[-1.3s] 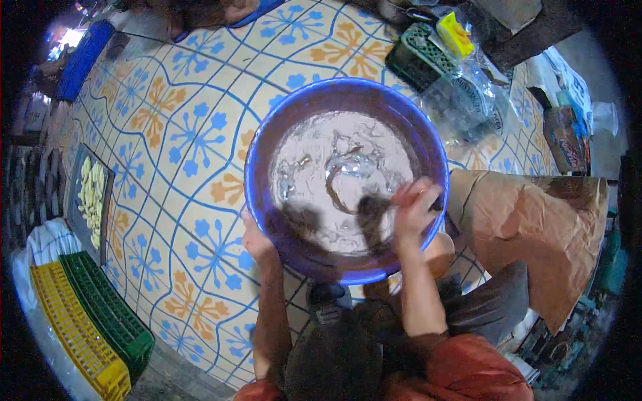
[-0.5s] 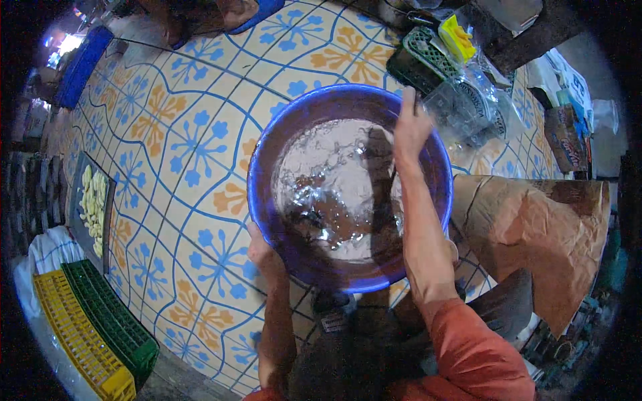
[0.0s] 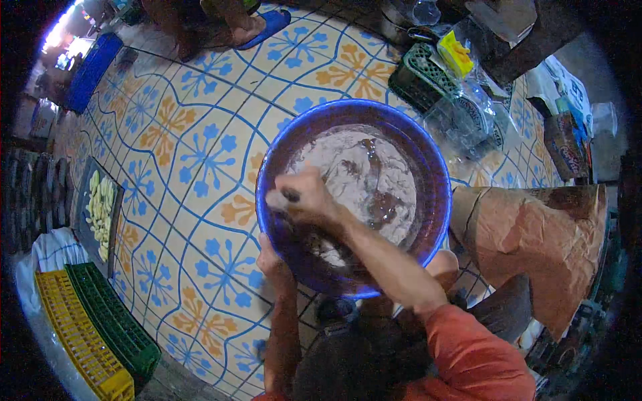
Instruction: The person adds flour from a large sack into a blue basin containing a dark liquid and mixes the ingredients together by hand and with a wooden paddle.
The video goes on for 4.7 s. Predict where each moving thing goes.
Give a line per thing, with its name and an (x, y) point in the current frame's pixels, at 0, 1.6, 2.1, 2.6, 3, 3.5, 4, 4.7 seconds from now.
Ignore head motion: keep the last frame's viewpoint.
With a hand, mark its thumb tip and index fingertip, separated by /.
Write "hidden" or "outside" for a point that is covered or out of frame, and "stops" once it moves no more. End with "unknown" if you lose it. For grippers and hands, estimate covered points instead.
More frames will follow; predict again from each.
dark wooden paddle: (293, 196) (308, 137) (319, 130) (392, 153) (411, 205) (428, 255) (332, 247) (385, 230)
left hand: (263, 235)/(281, 234) (256, 225)/(270, 225) (252, 229)/(272, 225) (267, 222)/(283, 218) (264, 224)/(282, 222) (259, 225)/(277, 222) stops
right hand: (275, 194)/(293, 197) (290, 139)/(293, 136) (297, 129)/(301, 133) (364, 141)/(370, 147) (406, 189)/(396, 200) (440, 227)/(425, 233) (322, 232)/(324, 229) (364, 222)/(362, 220)

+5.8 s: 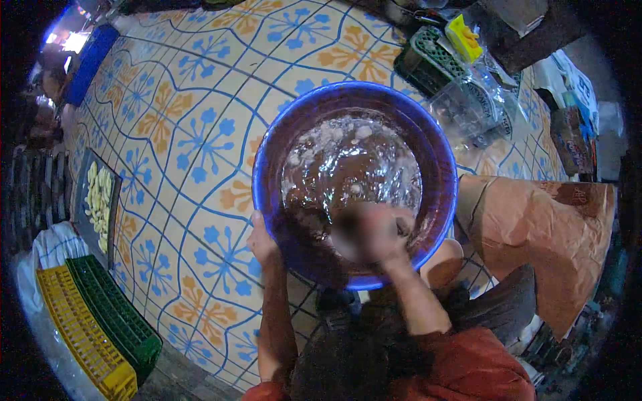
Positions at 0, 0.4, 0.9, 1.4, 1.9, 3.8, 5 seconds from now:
dark wooden paddle: (391, 227) (322, 93) (395, 110) (393, 180) (385, 247) (402, 125) hidden
left hand: (255, 215)/(273, 212) (256, 214)/(274, 212) (269, 212)/(274, 211) (254, 215)/(274, 209) stops
right hand: (374, 218)/(374, 217) (306, 98)/(306, 90) (376, 96)/(380, 93) (374, 180)/(372, 191) (359, 247)/(360, 239) (393, 120)/(388, 122) (340, 194)/(346, 198)

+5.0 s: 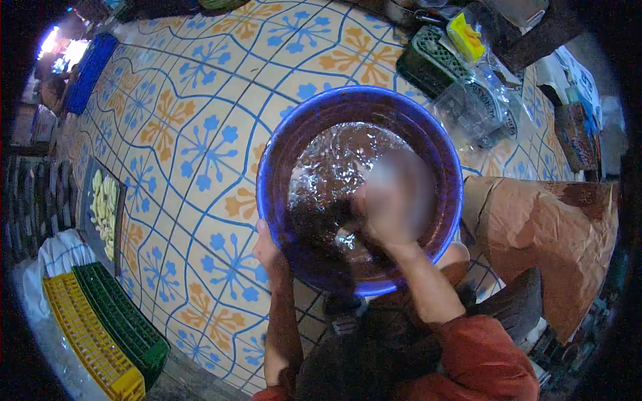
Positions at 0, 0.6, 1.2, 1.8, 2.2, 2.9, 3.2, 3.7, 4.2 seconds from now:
dark wooden paddle: hidden (381, 207) (396, 136) (384, 153) (376, 165) (269, 101) (251, 256) (397, 80) (231, 256)
right hand: (345, 201)/(350, 204) (362, 185)/(354, 196) (363, 135)/(358, 148) (320, 217)/(318, 204) (369, 165)/(371, 164) (251, 103)/(256, 102) (239, 257)/(239, 247) (397, 43)/(391, 68) (203, 257)/(229, 245)

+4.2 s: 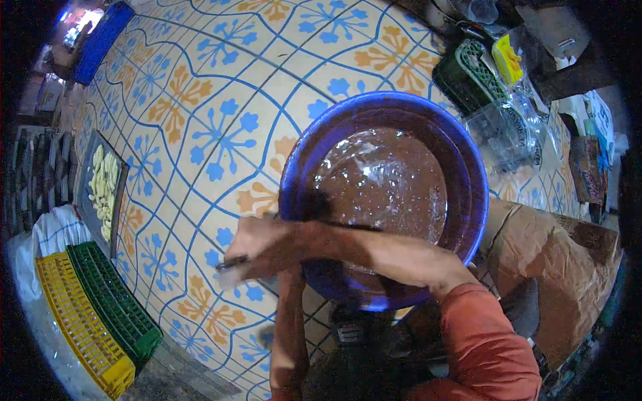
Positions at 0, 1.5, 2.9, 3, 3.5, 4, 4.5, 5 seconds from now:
dark wooden paddle: (246, 258) (415, 248) (358, 304) stops
small orange plastic bowl: (475, 294) (475, 294) (520, 340) (558, 367) (559, 261) hidden hidden hidden
left hand: (283, 226)/(306, 230) (282, 223)/(296, 218) (315, 300)/(294, 276) (329, 311)/(314, 287) (471, 328)/(457, 295) (490, 290)/(483, 287) (490, 297)/(491, 287) (474, 300)/(476, 295)
right hand: (223, 267)/(251, 252) (404, 230)/(403, 233) (548, 343)/(554, 329) unknown

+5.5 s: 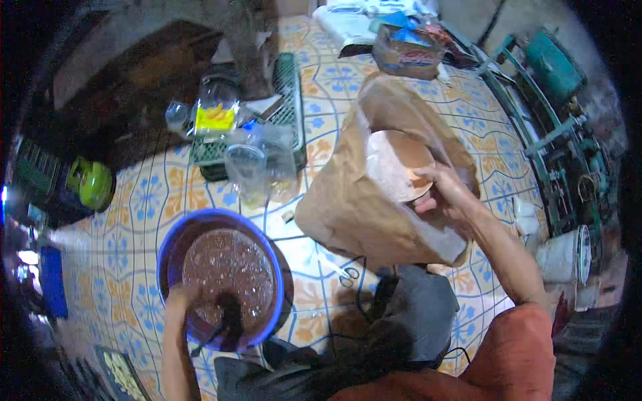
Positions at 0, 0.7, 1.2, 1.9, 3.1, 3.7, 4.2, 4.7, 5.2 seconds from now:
dark wooden paddle: (209, 339) (218, 332) (206, 343) (208, 341) (196, 339) (199, 334) (192, 326) (226, 304) (167, 276)
small orange plastic bowl: (399, 166) (439, 149) (338, 112) (207, 262) (193, 276) (283, 255) (322, 287) (258, 308) (258, 308)
left hand: (204, 293)/(198, 293) (211, 356)/(204, 348) (209, 362)/(202, 356) (216, 354)/(213, 349) (206, 348)/(203, 344) (200, 344)/(197, 339) (196, 329)/(193, 328) (186, 327)/(177, 325) (186, 326)/(198, 329)
right hand: (419, 171)/(413, 179) (478, 151)/(458, 167) (392, 107)/(377, 133) (231, 255)/(217, 229) (219, 265)/(198, 270) (295, 265)/(296, 257) (328, 294)/(344, 280) (234, 281)/(241, 282) (165, 232)/(174, 243)

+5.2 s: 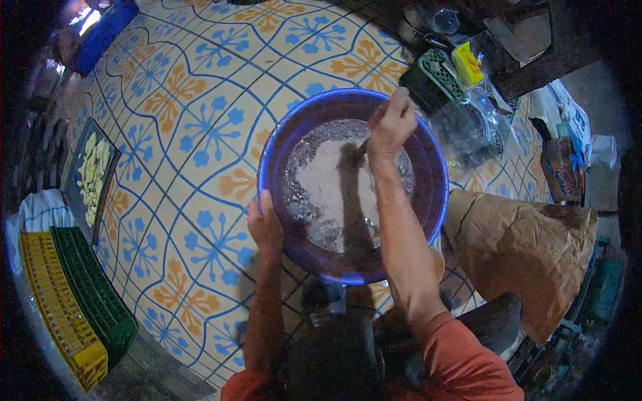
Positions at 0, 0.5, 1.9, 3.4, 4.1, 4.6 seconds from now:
dark wooden paddle: (373, 140) (408, 156) (403, 220) (340, 106) (338, 224) (299, 96)
left hand: (265, 194)/(271, 206) (260, 196)/(276, 204) (257, 202)/(270, 199) stops
right hand: (405, 97)/(391, 115) (441, 138)/(428, 145) (440, 198)/(425, 210) (321, 95)/(320, 100) (327, 218)/(328, 226) (274, 78)/(278, 81)

